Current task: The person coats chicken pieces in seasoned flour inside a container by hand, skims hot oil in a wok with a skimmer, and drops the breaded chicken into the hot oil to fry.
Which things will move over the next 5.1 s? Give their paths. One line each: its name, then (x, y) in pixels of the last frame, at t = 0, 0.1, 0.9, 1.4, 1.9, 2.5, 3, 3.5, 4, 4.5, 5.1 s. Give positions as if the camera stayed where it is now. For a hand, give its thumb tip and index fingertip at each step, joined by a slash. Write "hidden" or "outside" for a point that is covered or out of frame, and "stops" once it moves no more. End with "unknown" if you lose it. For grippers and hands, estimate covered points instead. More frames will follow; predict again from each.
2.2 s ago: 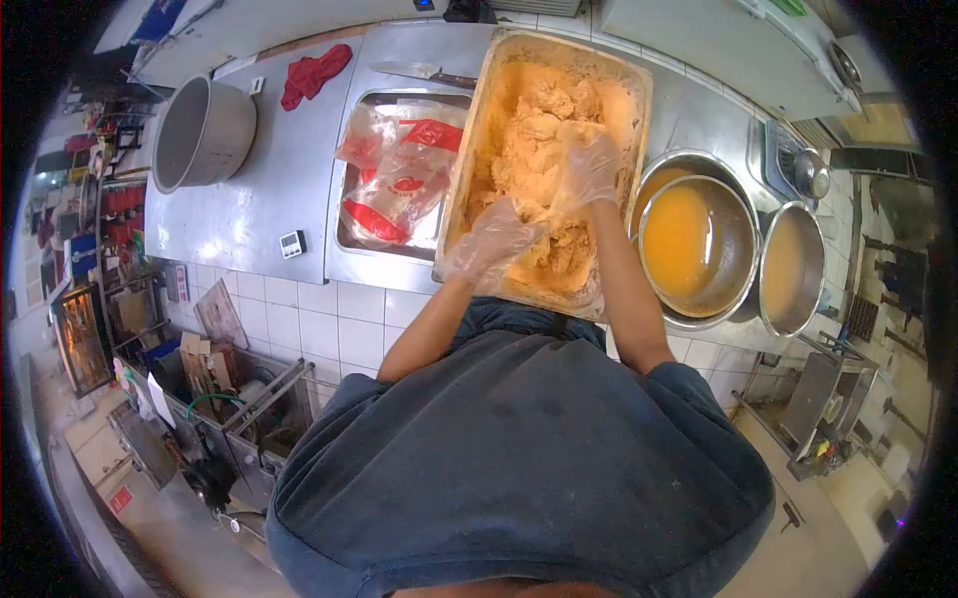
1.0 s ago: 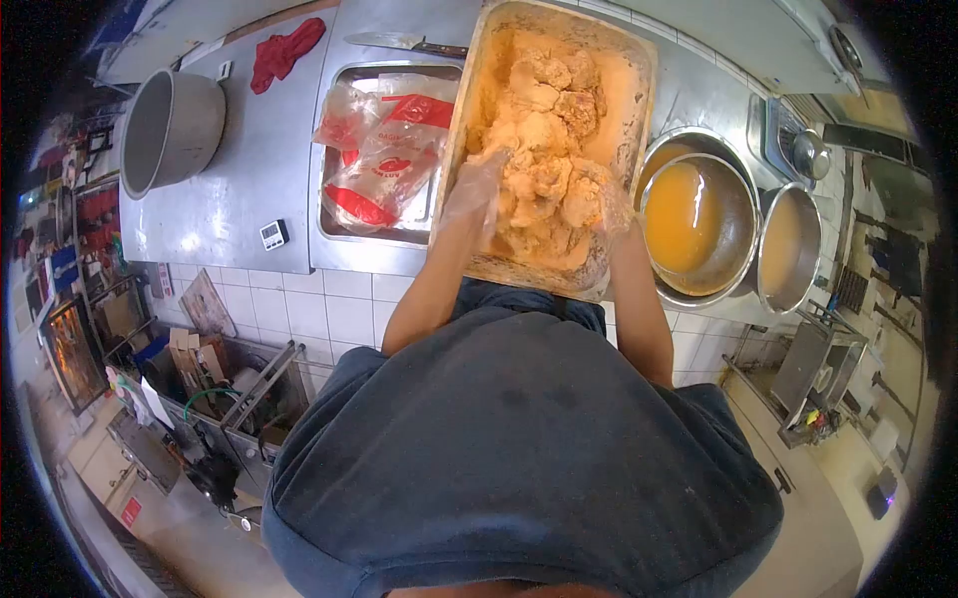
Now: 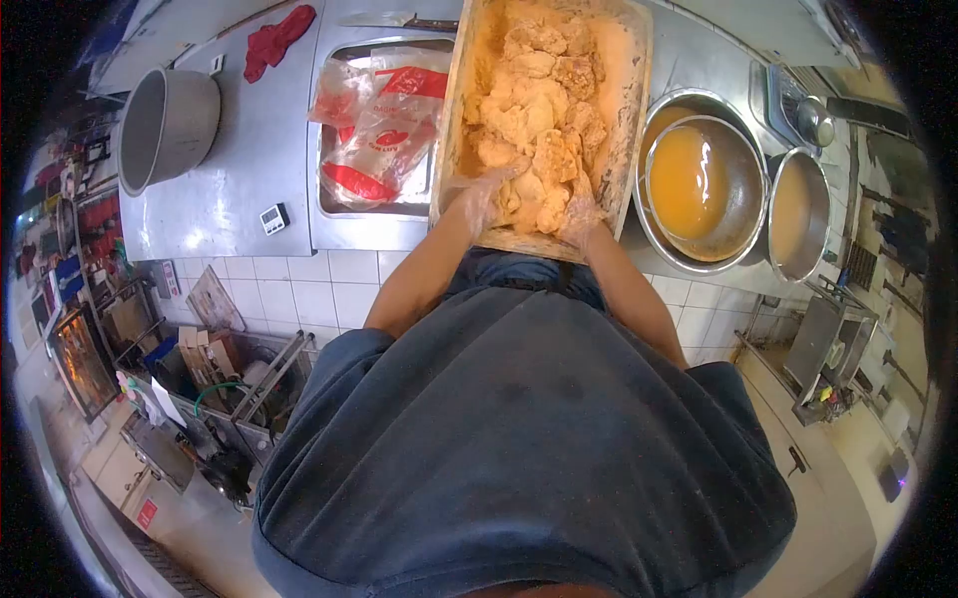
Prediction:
pile of flour-coated chicken pieces: (542, 132) (540, 131) (543, 116) (542, 112) (535, 104) (535, 122) (542, 98) (544, 85) (549, 86) (549, 102) (538, 124)
left hand: (491, 172)/(511, 176) (515, 164)/(522, 166) (495, 149)/(486, 150) (522, 117)/(531, 118) (531, 122)/(509, 117) (508, 109)/(503, 120) (550, 66)/(539, 84) (533, 55)/(514, 71) outside/(533, 2) (554, 68)/(527, 69) (485, 139)/(462, 156)
right hand: (571, 167)/(546, 166) (573, 169)/(550, 163) (577, 170)/(576, 164) (577, 115)/(565, 105) (618, 139)/(607, 128) (583, 134)/(578, 129) (577, 101)/(555, 94) (595, 47)/(603, 51) (577, 26)/(581, 20) (556, 55)/(570, 60) (541, 26)/(543, 17)

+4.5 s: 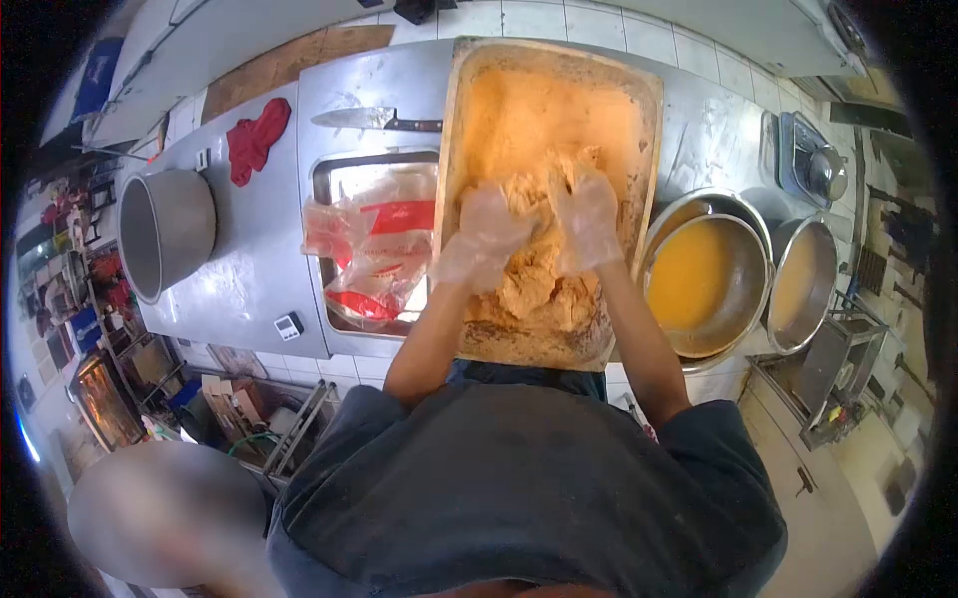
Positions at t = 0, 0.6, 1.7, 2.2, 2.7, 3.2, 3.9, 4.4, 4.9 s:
pile of flour-coated chicken pieces: (542, 245) (532, 251) (535, 246) (539, 238) (530, 234) (524, 240) (518, 252) (521, 279) (528, 228)
left hand: (545, 216)/(518, 205) (478, 291)/(458, 297) (474, 239)/(473, 230) (498, 268)/(523, 260) (492, 256)/(490, 247) (501, 287)/(499, 286) (527, 294)/(535, 285) (495, 297)/(463, 280) (501, 297)/(507, 270)
right hand: (549, 179)/(565, 176) (533, 120)/(534, 104) (557, 194)/(539, 165) (576, 176)/(564, 171) (582, 185)/(565, 179) (591, 182)/(586, 171) (559, 255)/(538, 248) (588, 291)/(573, 262) (560, 292)/(576, 274)

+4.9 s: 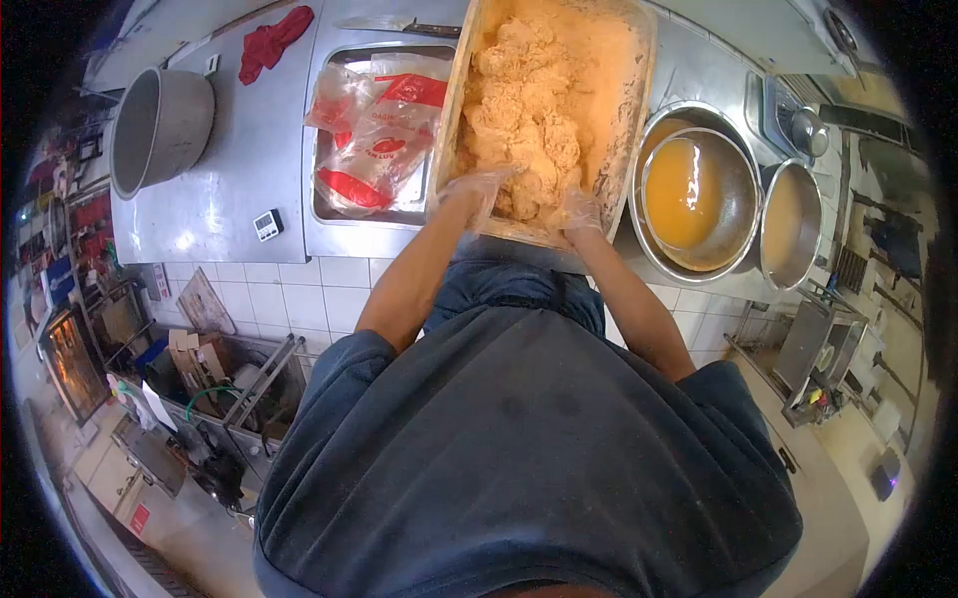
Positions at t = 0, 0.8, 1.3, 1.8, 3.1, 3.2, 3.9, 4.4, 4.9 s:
pile of flour-coated chicken pieces: (528, 129) (539, 118) (533, 115) (528, 103) (531, 97) (537, 93) (545, 108) (538, 93) (552, 100)
left hand: (498, 191)/(505, 165) (520, 169)/(504, 164) (501, 125)/(486, 149) (486, 77)/(513, 75) (514, 61)/(520, 64) (519, 58)/(522, 62) (503, 86)/(506, 105) (498, 48)/(510, 56) (508, 29)/(499, 32)
right hand: (556, 195)/(571, 183) (618, 169)/(602, 160) (561, 66)/(575, 61) (548, 61)/(530, 65) (534, 29)/(517, 30) (537, 27)/(517, 31) (548, 39)/(558, 35) (515, 17)/(502, 20) (591, 40)/(582, 35)

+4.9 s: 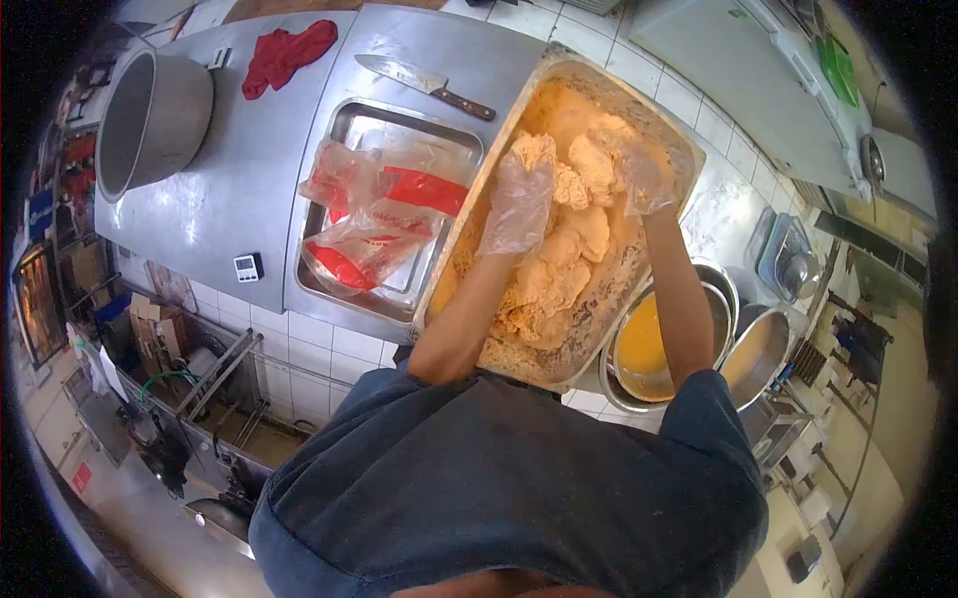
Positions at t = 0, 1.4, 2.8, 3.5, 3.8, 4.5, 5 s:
pile of flour-coated chicken pieces: (563, 227) (564, 237) (551, 249) (540, 254) (537, 255) (537, 264) (544, 245)
left hand: (548, 162)/(535, 152) (535, 211)/(533, 207) (513, 257)/(503, 242) (505, 326)/(504, 310) (509, 313)/(507, 310) (490, 271)/(508, 270) (477, 260)/(481, 250)
right hand: (624, 152)/(617, 143) (638, 208)/(625, 195) (601, 246)/(580, 227) (559, 300)/(560, 301) (565, 282)/(550, 279) (571, 310)/(561, 296) (545, 294)/(549, 289)

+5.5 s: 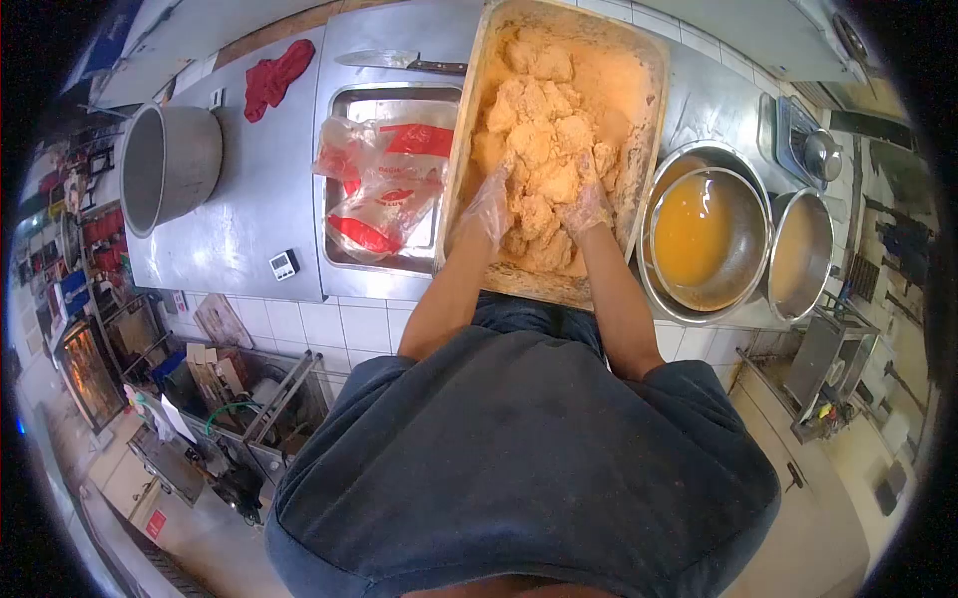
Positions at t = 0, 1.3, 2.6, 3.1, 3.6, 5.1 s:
pile of flour-coated chicken pieces: (545, 158) (544, 158) (536, 155) (541, 144) (551, 141) (554, 129)
left hand: (508, 160)/(519, 161) (529, 188)/(513, 171) (509, 181)/(490, 184) (514, 116)/(525, 122) (535, 122)/(519, 128) (519, 68)/(511, 63)
right hand: (577, 160)/(558, 151) (578, 208)/(586, 210) (583, 117)/(586, 126) (563, 87)/(553, 90) (590, 139)/(581, 130) (613, 91)/(602, 80)

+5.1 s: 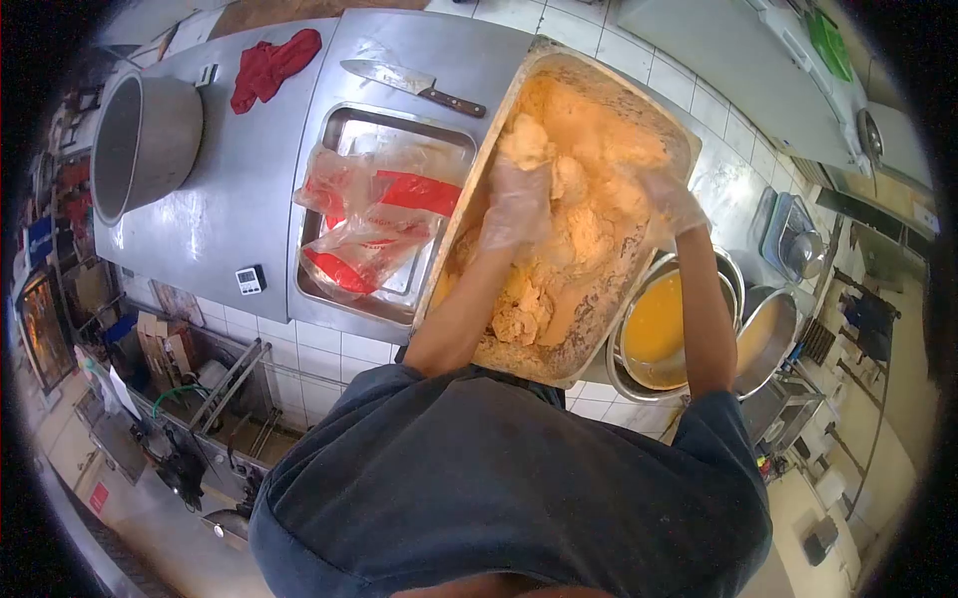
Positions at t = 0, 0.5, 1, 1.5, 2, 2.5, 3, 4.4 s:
pile of flour-coated chicken pieces: (563, 215) (551, 225) (552, 226) (559, 244) (544, 241) (539, 246) (547, 269) (541, 253)
left hand: (548, 147)/(539, 133) (542, 196)/(512, 165) (554, 197)/(553, 206) (551, 204)/(533, 207) (511, 271)/(513, 241) (523, 275)/(516, 266) (560, 273)/(538, 234) (505, 294)/(490, 290)
right hand: (633, 185)/(624, 167) (612, 179)/(611, 172) (604, 189)/(598, 181) (626, 234)/(618, 220) (579, 262)/(582, 249) (574, 238)/(557, 230) (588, 263)/(585, 249) (569, 294)/(569, 279)

